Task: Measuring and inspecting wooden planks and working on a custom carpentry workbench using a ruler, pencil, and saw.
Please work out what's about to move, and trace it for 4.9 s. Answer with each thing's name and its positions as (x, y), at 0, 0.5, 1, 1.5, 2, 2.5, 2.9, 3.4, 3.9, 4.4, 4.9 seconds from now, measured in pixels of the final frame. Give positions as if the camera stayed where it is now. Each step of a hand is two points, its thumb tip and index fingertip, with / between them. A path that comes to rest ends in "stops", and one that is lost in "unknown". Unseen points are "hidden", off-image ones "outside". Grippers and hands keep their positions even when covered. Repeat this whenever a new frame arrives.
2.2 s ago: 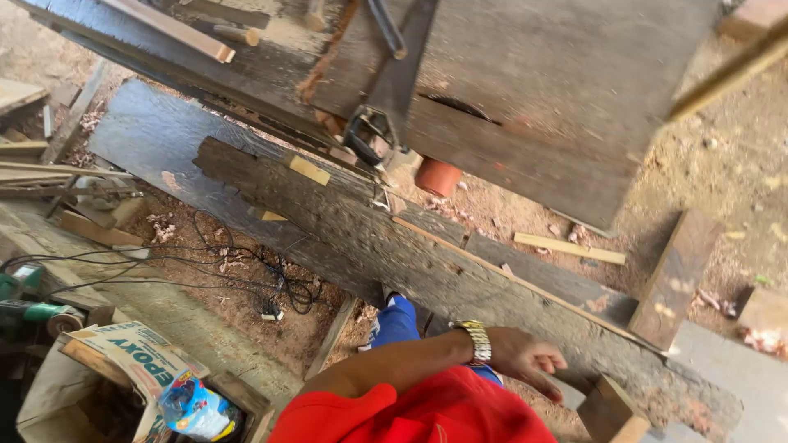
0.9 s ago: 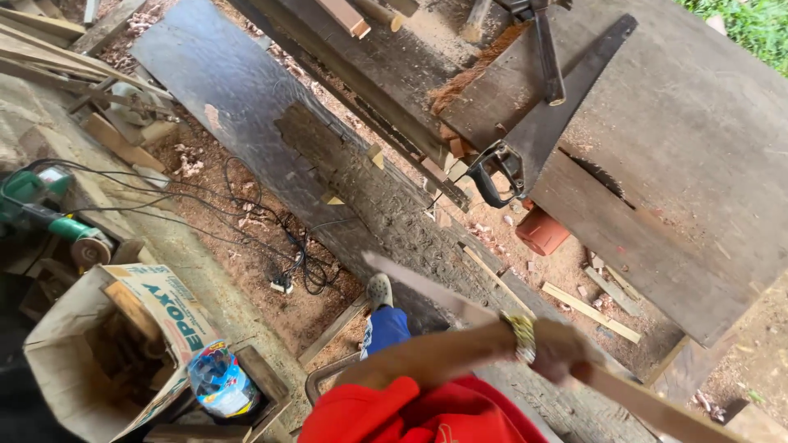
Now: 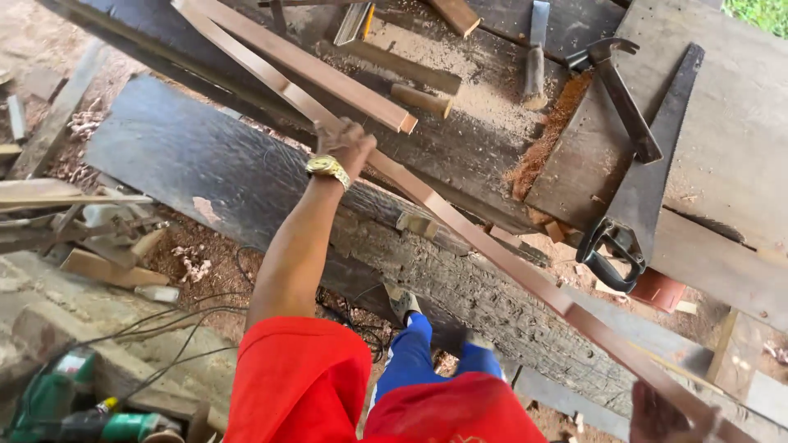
long notched wooden strip: (425, 197) (338, 82) (305, 41) (337, 34) (362, 39) (381, 50) stops
hand saw with black handle: (646, 178) (646, 178) (646, 178) (646, 178) (717, 198) (709, 286) (604, 226) (581, 218) (566, 238) (548, 259) (538, 278)
left hand: (365, 147)/(369, 145) (377, 140)/(395, 107) (383, 120)/(394, 103) (434, 131)/(454, 87) (529, 191)/(539, 165) (544, 197)/(551, 163) (557, 175)/(545, 172) (568, 172)/(534, 171) (570, 173)/(539, 171) (573, 174)/(545, 171) (573, 175)/(546, 171)

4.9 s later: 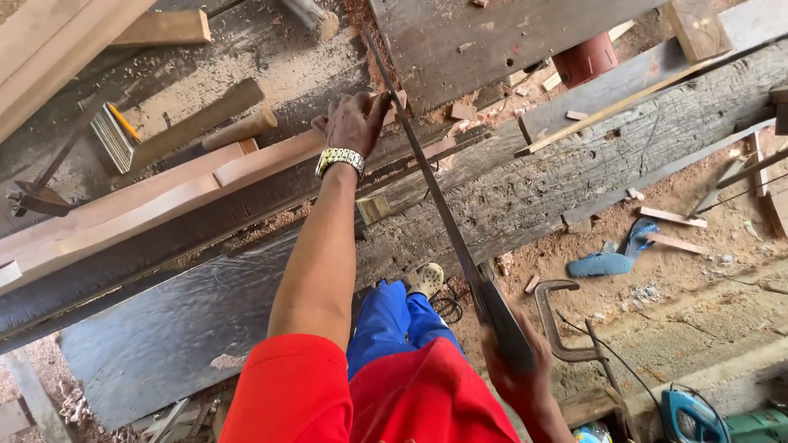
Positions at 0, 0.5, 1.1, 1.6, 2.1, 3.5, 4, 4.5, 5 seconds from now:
long notched wooden strip: (148, 209) (150, 215) (153, 205) (155, 207) (162, 222) (119, 174) stops
hand saw with black handle: (446, 215) (423, 138) (443, 177) (460, 234) (464, 232) outside outside stops
claw hammer: outside outside outside outside outside outside outside outside (561, 77)
chisel with dark gray handle: (305, 11) (305, 11) (305, 11) (305, 11) (305, 11) (305, 11) outside (284, 18) (308, 2)
chisel with light wooden handle: (219, 138) (219, 138) (219, 138) (219, 138) (219, 138) (219, 138) (219, 138) (219, 138) (246, 49)
left hand: (390, 94)/(377, 109) (393, 122)/(370, 99) (363, 139)/(373, 93) (365, 131)/(371, 98) (374, 138)/(367, 102) (315, 19)/outside outside (295, 23)/outside (259, 70)/(252, 48)
right hand: (487, 327)/(495, 300) (446, 219)/(452, 188) (469, 274)/(475, 247) (501, 351)/(508, 320) (492, 325)/(498, 289) outside outside outside (520, 109)/(546, 109)

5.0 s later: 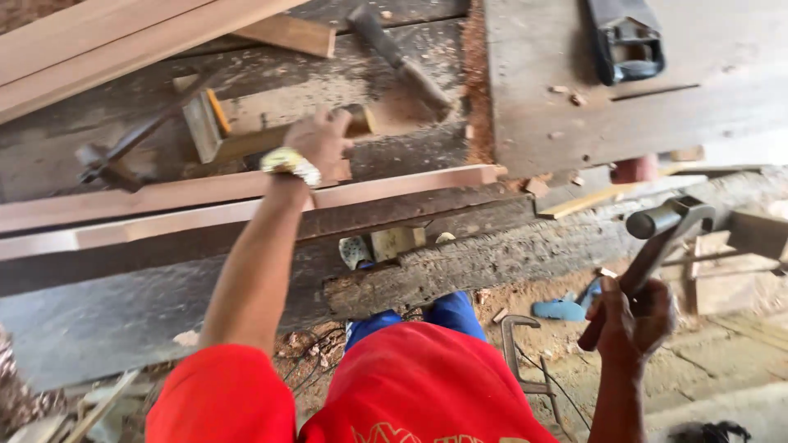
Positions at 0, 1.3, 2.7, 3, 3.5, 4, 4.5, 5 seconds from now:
claw hammer: (646, 261) (785, 340) (759, 333) (761, 333) (762, 332) (758, 329) (747, 326) (733, 327)
chisel with light wooden handle: (342, 123) (602, 162) (604, 140) (603, 141) (602, 142) (599, 142) (598, 144) (598, 154)
left hand: (348, 143)/(344, 118) (626, 180)/(610, 163) (631, 160)/(610, 121) (631, 160)/(612, 125) (630, 160)/(613, 124) (626, 158)/(610, 122) (623, 159)/(611, 122) (621, 163)/(614, 137)
right hand: (608, 278)/(629, 284) (701, 331)/(716, 318) (685, 329)/(701, 314) (687, 330)/(701, 315) (689, 330)/(702, 315) (685, 330)/(699, 313) (680, 329)/(693, 310) (674, 329)/(685, 311)

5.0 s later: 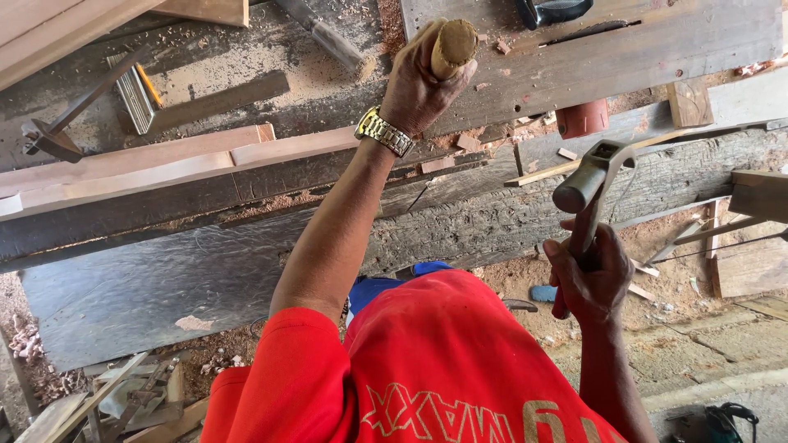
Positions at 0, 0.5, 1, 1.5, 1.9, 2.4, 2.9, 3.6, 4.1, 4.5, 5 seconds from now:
claw hammer: (584, 225) (573, 225) (569, 226) (568, 225) (568, 221) (567, 219) (569, 219) (568, 170) (501, 108) (545, 99) (489, 93)
chisel with light wooden handle: (447, 55) (444, 59) (418, 30) (440, 33) (451, 60) (438, 55) (437, 52) (429, 63) (420, 59) (430, 60) (427, 84)
left hand: (477, 66)/(464, 37) (477, 72)/(462, 40) (454, 45)/(437, 26) (469, 53)/(456, 17) (474, 76)/(463, 33) (470, 69)/(458, 38) (469, 67)/(457, 39) (459, 76)/(446, 43) (454, 92)/(445, 57) (455, 85)/(443, 47) (453, 87)/(449, 65)
right hand: (552, 245)/(568, 227) (541, 247)/(558, 229) (536, 251)/(553, 232) (536, 250)/(551, 229) (535, 244)/(551, 225) (536, 241)/(553, 222) (537, 241)/(554, 224) (533, 199)/(563, 181) (488, 150)/(517, 116) (513, 132)/(560, 90) (498, 145)/(512, 80)

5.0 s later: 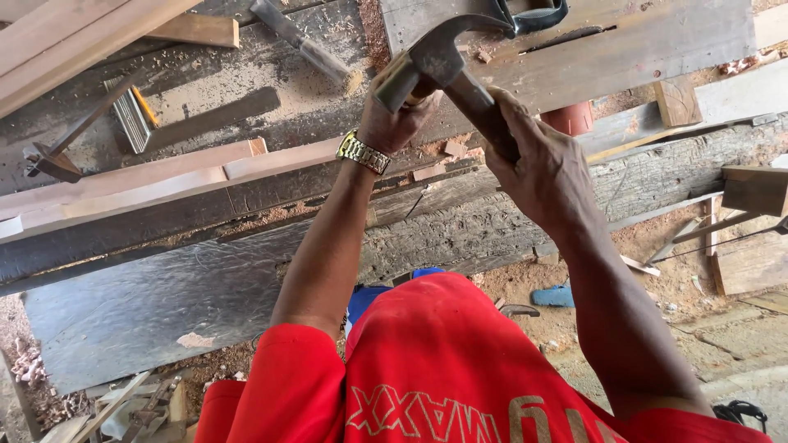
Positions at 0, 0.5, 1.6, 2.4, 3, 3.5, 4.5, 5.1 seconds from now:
claw hammer: (474, 101) (467, 99) (448, 98) (460, 97) (526, 166) (554, 192) (571, 203) (596, 123)
chisel with light wooden handle: (415, 94) (413, 92) (396, 96) (401, 95) (417, 76) (456, 84) (487, 102) (479, 94)
left hand: (440, 95)/(435, 74) (433, 93)/(427, 68) (431, 96)/(423, 80) (430, 97)/(424, 82) (453, 87)/(446, 63) (501, 73)/(492, 57) (536, 91)/(546, 58) (522, 69)/(530, 48)
right hand: (486, 151)/(495, 88) (487, 137)/(495, 80) (471, 147)/(473, 84) (472, 148)/(481, 84) (513, 201)/(542, 165) (540, 214)/(559, 186) (551, 219)/(567, 199) (564, 145)/(582, 123)

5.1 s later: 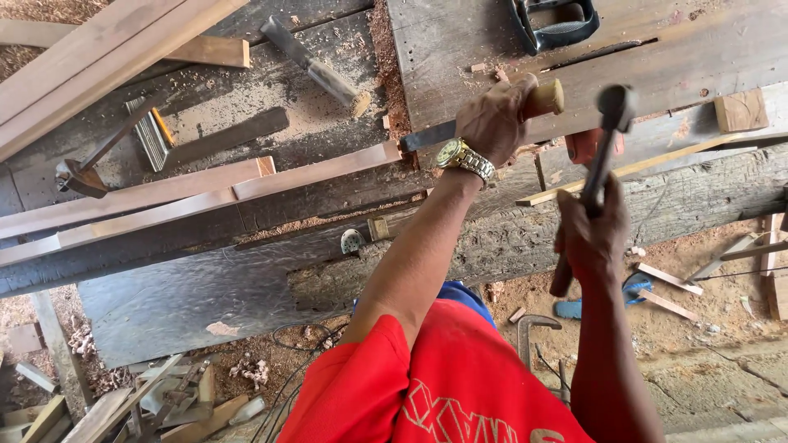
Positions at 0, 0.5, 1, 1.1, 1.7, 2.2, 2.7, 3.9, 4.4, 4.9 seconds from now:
long notched wooden strip: (160, 213) (160, 213) (160, 213) (160, 213) (160, 213) (94, 294) (128, 299) (24, 328) (130, 296) (140, 304)
claw hammer: (595, 178) (574, 183) (565, 224) (550, 220) (473, 166) (448, 175) stops
chisel with light wooden handle: (483, 121) (472, 121) (450, 93) (417, 110) (323, 136) (303, 122) stops
left hand: (522, 105)/(531, 83) (519, 106)/(520, 100) (495, 103)/(501, 64) (465, 120)/(472, 92) (338, 164)/(340, 154) (202, 265)/(176, 261) (63, 317)/(107, 313) outside (110, 343)/(96, 313) (132, 320)/(150, 286)
right hand: (556, 200)/(581, 173) (548, 211)/(569, 176) (537, 235)/(551, 219) (526, 233)/(540, 215) (467, 191)/(483, 159) (359, 232)/(340, 199) (386, 255)/(396, 244) (261, 337)/(266, 327) (278, 268)/(288, 248) (338, 237)/(365, 227)

